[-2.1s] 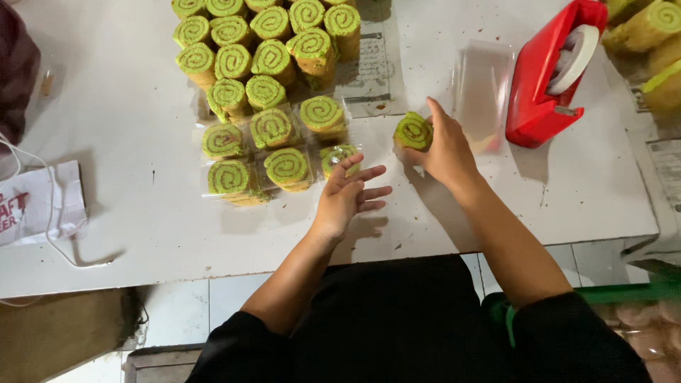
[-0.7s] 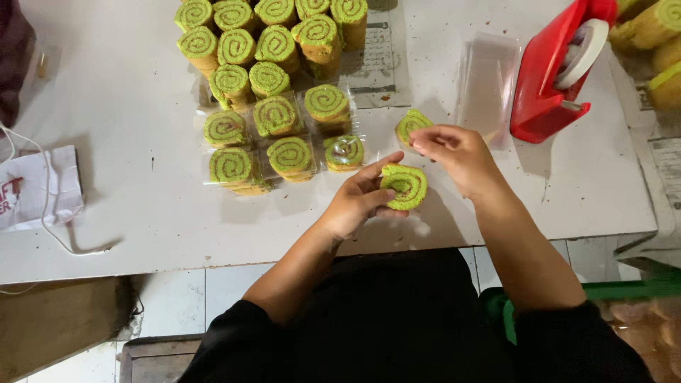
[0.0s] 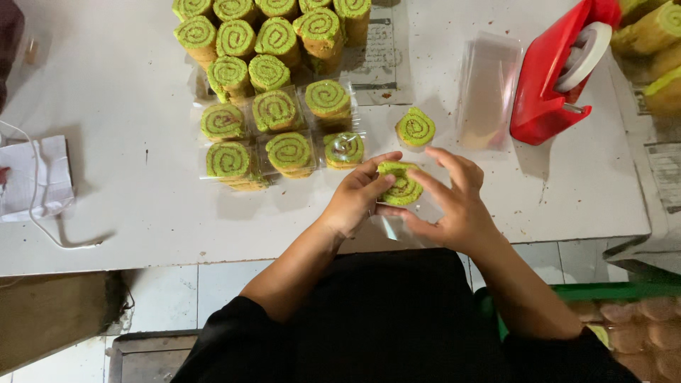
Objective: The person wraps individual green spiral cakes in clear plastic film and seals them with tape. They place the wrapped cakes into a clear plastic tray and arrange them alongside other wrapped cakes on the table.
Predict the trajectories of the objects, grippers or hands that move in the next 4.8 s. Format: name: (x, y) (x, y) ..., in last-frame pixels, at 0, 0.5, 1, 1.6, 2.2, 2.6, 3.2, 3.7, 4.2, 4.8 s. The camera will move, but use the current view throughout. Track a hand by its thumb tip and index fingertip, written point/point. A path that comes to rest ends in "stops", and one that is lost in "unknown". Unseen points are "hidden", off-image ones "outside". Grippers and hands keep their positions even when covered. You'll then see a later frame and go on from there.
green spiral cake slice: (399, 183) (403, 180) (393, 174) (394, 176) (394, 172) (399, 168) (398, 165) (397, 172) (394, 173) (413, 168)
clear plastic film: (398, 209) (406, 181) (399, 173) (402, 175) (399, 169) (399, 166) (395, 163) (396, 169) (394, 170) (413, 165)
left hand: (391, 178)/(397, 155) (392, 183)/(400, 150) (382, 179)/(389, 144) (381, 180)/(390, 142) (377, 177)/(389, 141) (366, 171)/(389, 137) (382, 161)/(389, 151) (391, 162)/(393, 159) (386, 159)/(390, 162) (415, 171)/(412, 160)
right hand: (399, 210)/(407, 170) (395, 202)/(431, 145) (419, 208)/(428, 193) (410, 197)/(419, 200) (406, 177)/(420, 182) (413, 174)/(436, 163) (396, 192)/(418, 195) (415, 178)/(422, 169) (414, 181)/(417, 177) (422, 176)/(434, 178)

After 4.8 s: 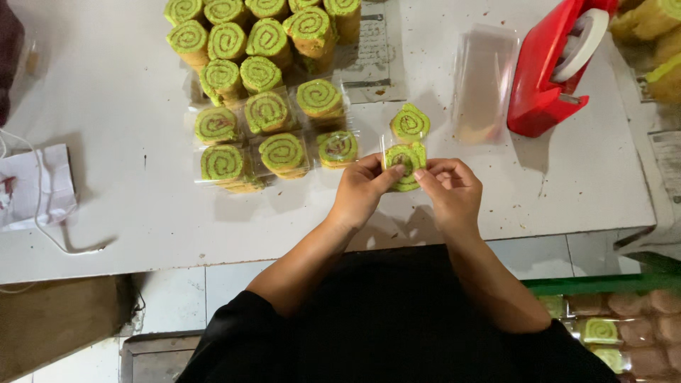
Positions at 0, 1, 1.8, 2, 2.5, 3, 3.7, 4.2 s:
green spiral cake slice: (404, 166) (442, 167) (429, 167) (427, 168) (408, 169) (388, 172) (376, 171) (339, 145)
clear plastic film: (404, 163) (443, 165) (430, 164) (428, 165) (408, 166) (387, 170) (376, 170) (338, 145)
left hand: (407, 168)/(404, 157) (444, 165)/(438, 156) (427, 164)/(423, 157) (427, 169)/(421, 157) (409, 176)/(404, 159) (392, 175)/(387, 161) (382, 172)/(378, 163) (337, 165)/(331, 159)
right hand: (414, 173)/(426, 175) (569, 95)/(568, 101) (531, 141)/(523, 148) (450, 185)/(456, 192) (421, 170)/(437, 180) (405, 172)/(442, 167) (395, 182)/(399, 164) (355, 133)/(360, 124)

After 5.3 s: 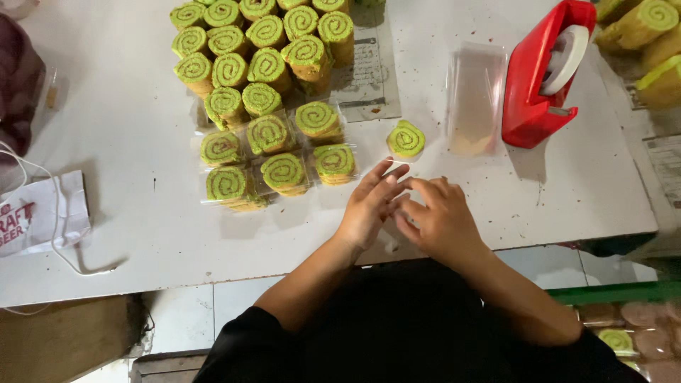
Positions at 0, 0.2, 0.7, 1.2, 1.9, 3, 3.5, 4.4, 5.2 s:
green spiral cake slice: (405, 139) (405, 139) (413, 133) (424, 164) (383, 195) (384, 194) (388, 197) (383, 194) (414, 175)
clear plastic film: (392, 194) (369, 206) (354, 203) (363, 205) (371, 216) (383, 202) (390, 198) (384, 191) (412, 175)
left hand: (391, 179)/(388, 161) (368, 191)/(373, 166) (350, 192)/(356, 159) (350, 181)/(370, 163) (358, 184)/(378, 165) (371, 200)/(383, 165) (381, 203)/(385, 168) (378, 198)/(386, 163) (404, 215)/(376, 175)
right hand: (398, 211)/(405, 208) (411, 156)/(423, 146) (408, 154)/(427, 113) (413, 186)/(452, 136) (382, 212)/(385, 167) (398, 206)/(389, 203) (381, 215)/(402, 168) (399, 195)/(411, 200) (433, 174)/(461, 159)

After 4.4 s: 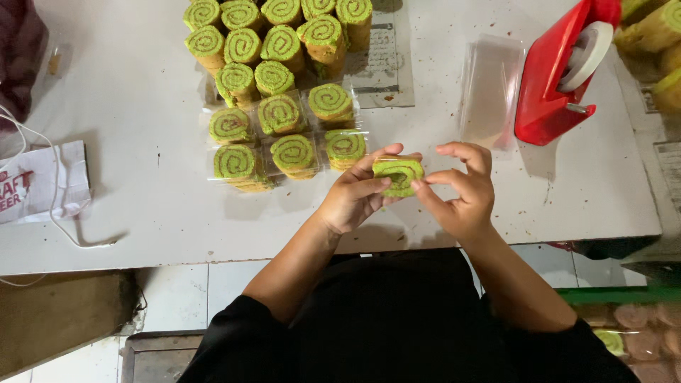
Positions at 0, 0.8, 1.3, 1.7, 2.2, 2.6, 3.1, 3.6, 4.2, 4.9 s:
green spiral cake slice: (398, 177) (429, 160) (429, 164) (429, 166) (429, 167) (421, 162) (413, 175) stops
clear plastic film: (399, 173) (427, 160) (425, 164) (425, 166) (427, 167) (421, 162) (413, 170) stops
left hand: (392, 181)/(402, 146) (418, 199)/(392, 157) (405, 175)/(398, 172) (407, 172)/(400, 170) (400, 167)/(388, 163) (414, 169)/(413, 161) (415, 172)/(408, 169) (421, 175)/(415, 167) stops
right hand: (415, 177)/(427, 184) (448, 160)/(478, 146) (449, 165)/(475, 144) (448, 167)/(470, 143) (448, 169)/(457, 153) (438, 173)/(450, 166) (427, 173)/(436, 155) (431, 174)/(441, 157) (435, 174)/(441, 161) (434, 172)/(440, 165)

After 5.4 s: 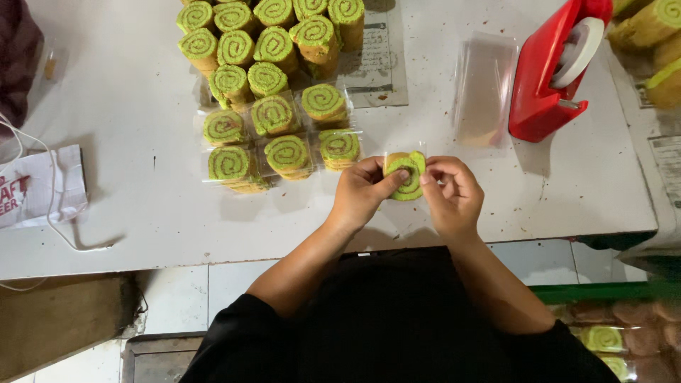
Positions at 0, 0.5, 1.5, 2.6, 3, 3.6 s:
left hand: (407, 173)/(400, 169) (403, 171)/(396, 170) (408, 174)/(399, 168) (372, 166)/(401, 155) (397, 170)/(399, 159) (401, 172)/(398, 159)
right hand: (426, 172)/(430, 169) (422, 173)/(428, 166) (420, 173)/(427, 172) (425, 166)/(437, 141) (416, 169)/(426, 142) (395, 193)/(439, 130)

